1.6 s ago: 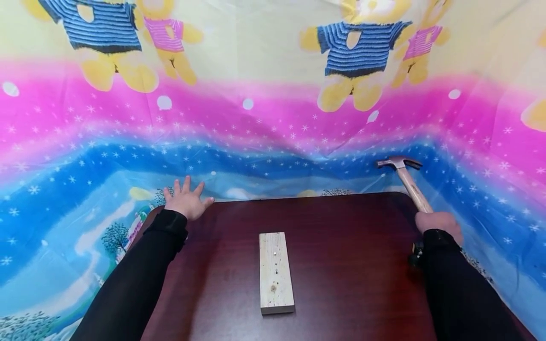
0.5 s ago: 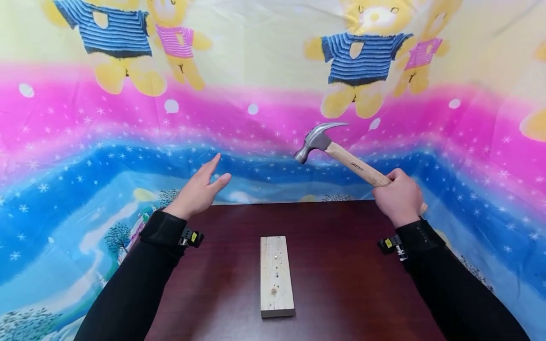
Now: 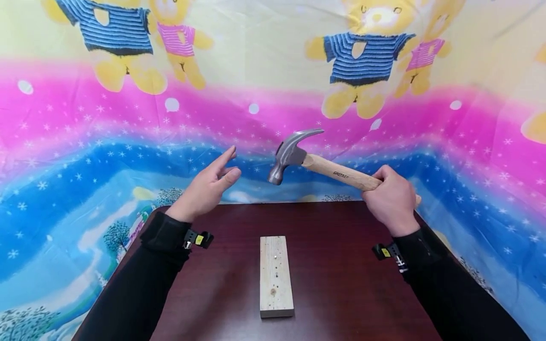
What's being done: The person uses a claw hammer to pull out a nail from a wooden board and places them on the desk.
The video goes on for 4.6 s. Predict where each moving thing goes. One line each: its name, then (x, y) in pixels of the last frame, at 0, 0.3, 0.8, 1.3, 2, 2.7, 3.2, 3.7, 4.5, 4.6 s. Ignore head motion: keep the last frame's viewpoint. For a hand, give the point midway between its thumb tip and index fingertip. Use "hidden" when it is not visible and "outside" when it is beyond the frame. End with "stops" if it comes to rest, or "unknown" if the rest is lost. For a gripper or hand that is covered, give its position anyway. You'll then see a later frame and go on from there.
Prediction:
claw hammer with wooden handle: (339, 173) (331, 182) (326, 193) (323, 195) (314, 178) (333, 203) (342, 204) (345, 207) (362, 211) (360, 213)
left hand: (237, 159) (245, 162) (261, 179) (267, 198) (248, 189) (264, 211) (281, 229) (292, 240) (263, 249) (263, 256)
right hand: (370, 188) (365, 193) (359, 199) (355, 195) (358, 195) (384, 178) (402, 157) (400, 173) (404, 179) (400, 180)

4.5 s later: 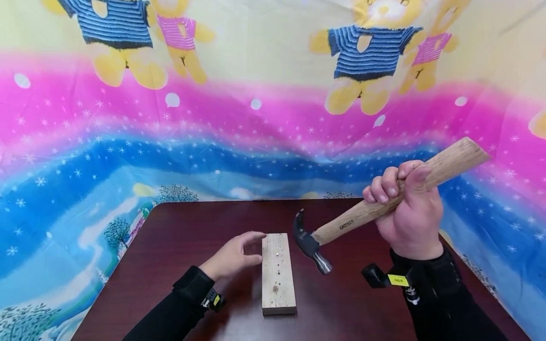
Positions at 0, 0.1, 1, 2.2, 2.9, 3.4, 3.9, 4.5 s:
claw hammer with wooden handle: (369, 209) (367, 211) (356, 217) (307, 234) (285, 233) (278, 225) (290, 226) (290, 226)
pale wooden board: (278, 273) (278, 273) (284, 271) (293, 270) stops
left hand: (265, 247) (265, 254) (274, 268) (275, 272) stops
right hand: (413, 176) (409, 177) (381, 185) (274, 212) (248, 210) (243, 199) (256, 194) (262, 196)

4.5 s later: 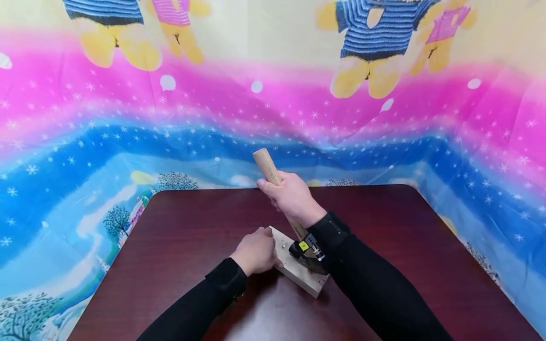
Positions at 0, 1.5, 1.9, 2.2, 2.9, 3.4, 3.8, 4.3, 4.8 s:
claw hammer with wooden handle: (293, 218) (336, 231) (377, 228) (405, 221) (429, 227) (421, 237) (416, 243) (411, 242) (384, 257)
pale wooden board: (297, 261) (297, 263) (299, 265) (301, 267) (298, 283) (303, 298) stops
thin steel nail: hidden hidden (309, 242) (313, 233) (315, 232) (311, 234) (309, 236) (307, 238) (283, 181)
left hand: (276, 263) (277, 266) (277, 266) (277, 268) (268, 259) (315, 238) (311, 244) (304, 243) (283, 188)
right hand: (263, 186) (336, 194) (407, 196) (450, 196) (498, 205) (484, 218) (475, 223) (468, 219) (402, 217)

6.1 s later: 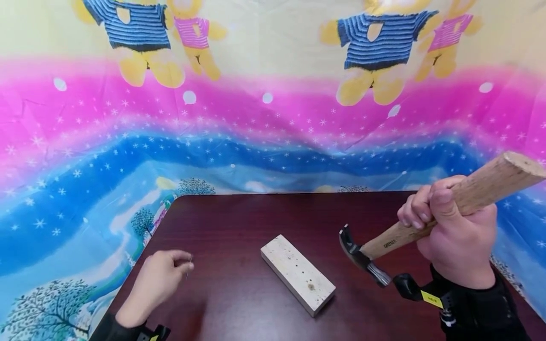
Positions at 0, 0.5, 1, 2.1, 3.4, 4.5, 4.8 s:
claw hammer with wooden handle: (409, 231) (407, 234) (410, 236) (369, 230) (327, 226) (265, 219) (261, 219)
thin steel nail: (189, 259) (196, 298) hidden hidden (192, 301) stops
left hand: (194, 265) (195, 304) (200, 299) (259, 232) (284, 258) stops
right hand: (436, 201) (433, 204) (433, 207) (390, 197) (314, 197) (235, 209) (229, 206)

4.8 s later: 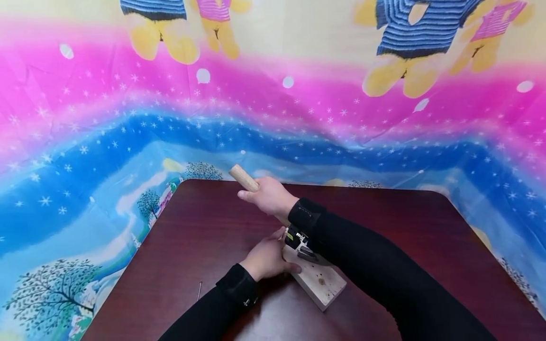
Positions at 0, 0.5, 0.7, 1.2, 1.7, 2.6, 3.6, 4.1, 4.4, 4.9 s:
claw hammer with wooden handle: (276, 212) (271, 203) (274, 203) (277, 200) (301, 208) (335, 217) (397, 227) (442, 210) (476, 202) (509, 161)
thin steel nail: hidden hidden hidden hidden hidden hidden (319, 237) (347, 200) (360, 201) (362, 173)
right hand: (243, 196) (239, 185) (240, 184) (250, 184) (273, 184) (327, 185) (437, 203) (526, 187) outside outside

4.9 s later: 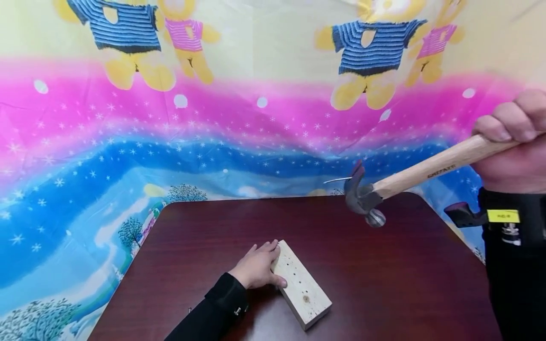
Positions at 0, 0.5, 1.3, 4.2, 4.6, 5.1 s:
claw hammer with wooden handle: (452, 161) (405, 140) (393, 156) (370, 203) (371, 206) (369, 209)
pale wooden board: (299, 283) (314, 293) stops
thin steel nail: (336, 180) (294, 203) (303, 212) (159, 286) (167, 305) hidden
left hand: (284, 267) (300, 262) (297, 214) (158, 291) (160, 313) (162, 317)
right hand: outside (464, 72) (432, 100) (374, 163) (373, 163) (370, 167)

